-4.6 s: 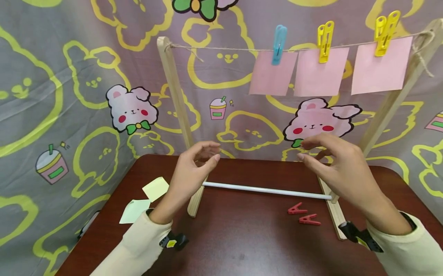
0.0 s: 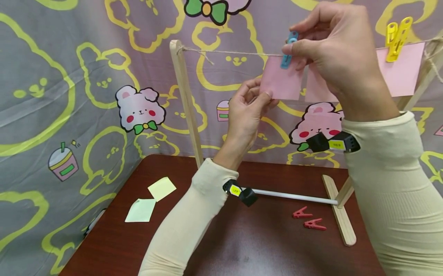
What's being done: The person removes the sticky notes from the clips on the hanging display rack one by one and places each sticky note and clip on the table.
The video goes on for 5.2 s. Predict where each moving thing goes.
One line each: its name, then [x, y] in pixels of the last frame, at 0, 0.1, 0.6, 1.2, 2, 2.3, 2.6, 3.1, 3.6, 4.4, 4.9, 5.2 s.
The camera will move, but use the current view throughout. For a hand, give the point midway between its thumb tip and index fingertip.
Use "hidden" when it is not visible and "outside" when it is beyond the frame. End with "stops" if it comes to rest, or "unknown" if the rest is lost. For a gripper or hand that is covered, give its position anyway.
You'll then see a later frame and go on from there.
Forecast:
pink sticky note: [282, 78] [282, 78] [283, 78] [280, 79] [265, 106] [260, 118] [252, 138] [243, 162] [226, 181] [190, 196] [184, 204] [183, 205]
blue clip: [289, 51] [289, 50] [289, 48] [291, 43] [304, 67] [305, 86] [305, 120] [310, 148] [311, 175] [315, 206] [315, 223] [317, 230]
left hand: [270, 86] [270, 86] [271, 85] [268, 89] [251, 107] [246, 117] [239, 135] [231, 158] [212, 178] [175, 195] [171, 202] [169, 205]
right hand: [287, 41] [288, 41] [292, 35] [297, 30] [309, 61] [310, 85] [309, 122] [315, 149] [316, 178] [319, 208] [321, 226] [320, 234]

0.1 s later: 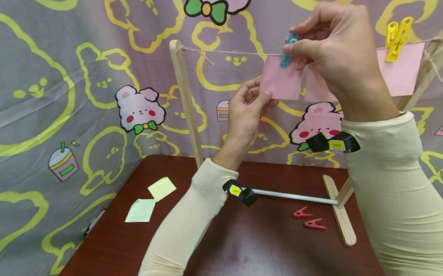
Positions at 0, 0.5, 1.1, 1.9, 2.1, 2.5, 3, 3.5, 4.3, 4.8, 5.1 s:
pink sticky note: [282, 78] [283, 78] [280, 80] [265, 106] [260, 118] [252, 138] [243, 162] [226, 181] [190, 196] [184, 204] [184, 205]
blue clip: [289, 51] [288, 48] [291, 44] [304, 67] [305, 86] [305, 120] [309, 148] [311, 175] [315, 206] [315, 223] [317, 230]
left hand: [270, 86] [271, 85] [268, 89] [251, 107] [246, 117] [239, 135] [231, 158] [212, 178] [175, 195] [171, 202] [169, 205]
right hand: [288, 41] [292, 35] [297, 30] [309, 61] [310, 85] [309, 122] [315, 149] [316, 177] [319, 208] [321, 226] [320, 234]

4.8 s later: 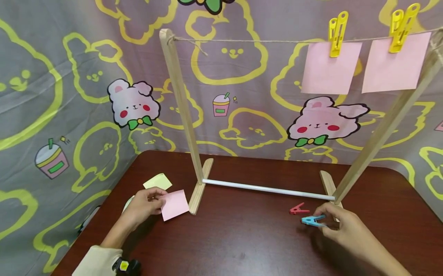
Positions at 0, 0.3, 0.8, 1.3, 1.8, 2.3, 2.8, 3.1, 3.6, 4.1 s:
blue clip: [313, 221] [314, 228] [313, 234] [314, 236] stops
left hand: [166, 200] [164, 202] [162, 202] [159, 200] [160, 198] [168, 195] [184, 194] [196, 192] [213, 182] [235, 170]
right hand: [318, 224] [317, 232] [318, 238] [317, 238] [317, 232] [318, 223] [317, 212] [315, 205] [312, 194] [319, 180]

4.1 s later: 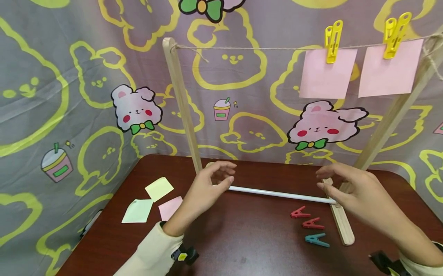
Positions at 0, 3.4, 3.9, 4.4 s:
left hand: [235, 173] [316, 85] stops

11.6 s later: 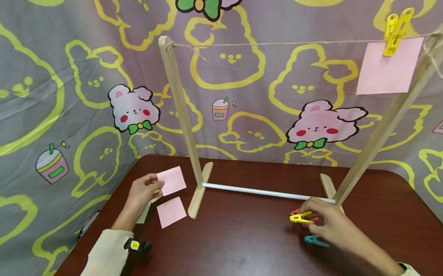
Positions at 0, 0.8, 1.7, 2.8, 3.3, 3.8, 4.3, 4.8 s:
pink sticky note: [171, 181] [180, 179] [185, 178] [187, 181] [187, 181] [187, 181] [187, 181] hidden
yellow clip: [302, 219] [296, 228] [292, 226] stops
left hand: [163, 183] [173, 180] [176, 180] [173, 181] [173, 177] [180, 173] [197, 171] [232, 158]
right hand: [300, 221] [298, 232] [293, 229] [295, 220] [301, 209] [309, 198] [316, 188] [327, 175]

